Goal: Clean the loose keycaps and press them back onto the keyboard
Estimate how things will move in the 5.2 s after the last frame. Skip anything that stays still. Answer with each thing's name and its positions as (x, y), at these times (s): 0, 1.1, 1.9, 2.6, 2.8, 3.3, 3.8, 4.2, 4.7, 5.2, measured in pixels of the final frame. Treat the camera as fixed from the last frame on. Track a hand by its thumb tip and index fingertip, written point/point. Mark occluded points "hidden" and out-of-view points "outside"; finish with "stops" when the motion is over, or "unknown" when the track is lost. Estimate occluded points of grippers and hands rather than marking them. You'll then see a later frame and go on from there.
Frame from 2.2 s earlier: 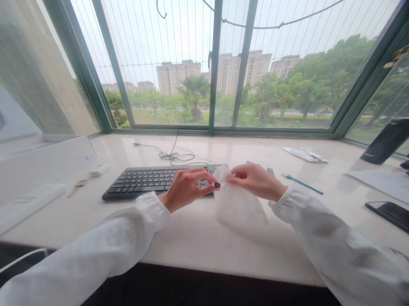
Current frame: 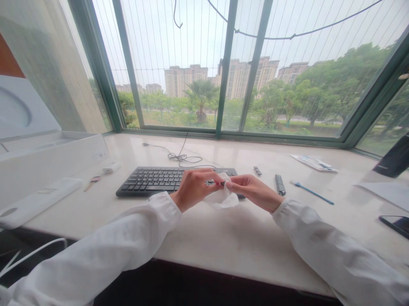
white cleaning wipe: (225, 194) (228, 200) (241, 223) stops
left hand: (224, 184)/(222, 184) (221, 185)/(222, 183) (211, 164)/(211, 163) (211, 168)/(212, 167) stops
right hand: (228, 184)/(220, 190) (231, 183)/(231, 189) (233, 171)/(235, 175) (212, 167)/(215, 169) stops

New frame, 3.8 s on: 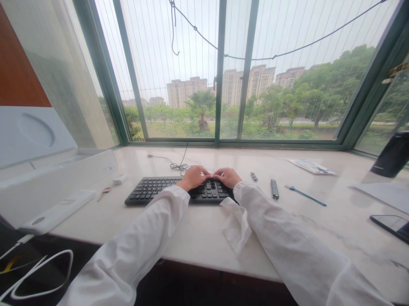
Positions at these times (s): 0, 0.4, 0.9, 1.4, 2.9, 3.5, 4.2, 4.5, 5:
small black keycap: (252, 173) (252, 173) (252, 173) (252, 173) (252, 173) (252, 173) (252, 173) (252, 173) (237, 171)
left hand: (211, 176)/(210, 177) (211, 176)/(210, 177) (211, 177)/(210, 177) (210, 176)/(210, 177) (207, 177)/(209, 179) (209, 177)/(208, 179) (199, 171)/(205, 172) (201, 172)/(206, 174) (204, 174)/(209, 176)
right hand: (213, 177)/(213, 177) (213, 176)/(213, 177) (213, 176)/(213, 177) (213, 176)/(213, 177) (211, 177)/(214, 178) (212, 178)/(213, 178) (242, 162)/(243, 164) (257, 167)/(262, 170) (252, 172)/(256, 172)

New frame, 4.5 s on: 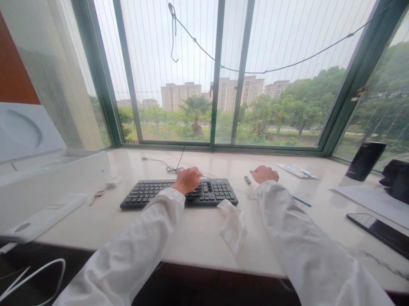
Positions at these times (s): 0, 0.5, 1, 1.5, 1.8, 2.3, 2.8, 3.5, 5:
white cleaning wipe: (233, 226) (233, 226) (233, 226) (233, 226) (233, 233) (230, 186) (217, 191) (223, 197) (243, 220)
small black keycap: (246, 177) (232, 175) (216, 172) (217, 178) (219, 177) (223, 178) (223, 178) (223, 177) hidden
left hand: (198, 175)/(203, 177) (201, 177)/(206, 179) (216, 182)/(216, 172) (218, 180)/(217, 177) (218, 180)/(217, 177) (220, 181)/(220, 178) (221, 182)/(219, 178) (224, 181)/(221, 177) (209, 171)/(208, 168)
right hand: (250, 171)/(255, 174) (245, 176)/(249, 175) (217, 173)/(219, 173) (220, 180)/(223, 181) (230, 223)/(227, 213) (231, 170)/(228, 170) (221, 180)/(220, 176) (223, 173)/(222, 174) (223, 198)/(229, 203)

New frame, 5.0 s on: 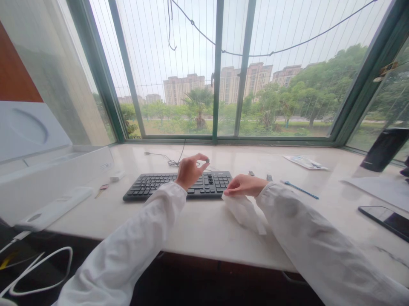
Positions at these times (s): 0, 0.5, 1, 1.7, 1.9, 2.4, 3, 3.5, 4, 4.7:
white cleaning wipe: (243, 212) (233, 207) stops
left hand: (209, 163)/(208, 160) (210, 175)/(210, 172) (211, 176)/(210, 174) (203, 175)/(211, 176) stops
right hand: (223, 190)/(230, 195) (222, 173)/(224, 179) (212, 173)/(212, 174) stops

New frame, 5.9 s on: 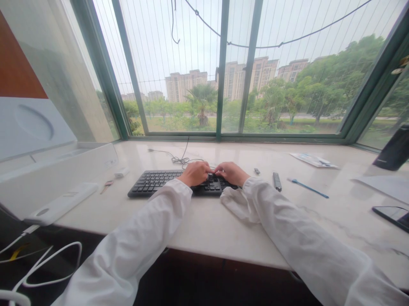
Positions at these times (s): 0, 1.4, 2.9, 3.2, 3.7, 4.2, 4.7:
white cleaning wipe: (240, 206) (240, 206) (240, 206) (240, 206) (240, 206) (240, 206) (244, 213)
small black keycap: (256, 170) (256, 170) (256, 169) (245, 168) (219, 164) stops
left hand: (205, 172)/(216, 172) (210, 174)/(214, 175) (201, 168)/(210, 169) (204, 166)/(212, 165) (220, 168)/(219, 163) stops
right hand: (218, 173)/(215, 173) (216, 173)/(216, 173) (256, 168)/(261, 169) (247, 159)/(251, 161) (219, 164)/(219, 169) (227, 190)/(229, 188) (228, 210)/(226, 204)

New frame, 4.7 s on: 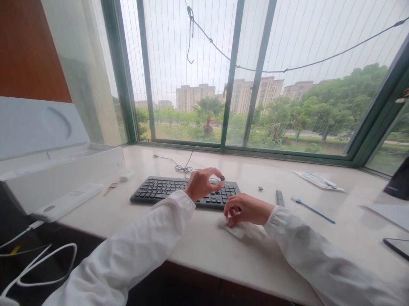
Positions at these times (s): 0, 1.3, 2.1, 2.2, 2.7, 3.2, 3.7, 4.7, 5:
white cleaning wipe: (244, 230) (244, 189) (249, 188) (249, 190) (250, 229) stops
left hand: (222, 181)/(222, 177) (228, 186)/(227, 182) (227, 181)/(225, 178) (221, 176)/(220, 174) (216, 187)/(217, 186) (215, 188)/(215, 190) stops
right hand: (228, 225)/(226, 219) (232, 184)/(226, 183) (234, 182)/(231, 183) (234, 189)/(231, 186) (231, 192)/(229, 196) (221, 187)/(220, 188) (219, 188)/(217, 188) stops

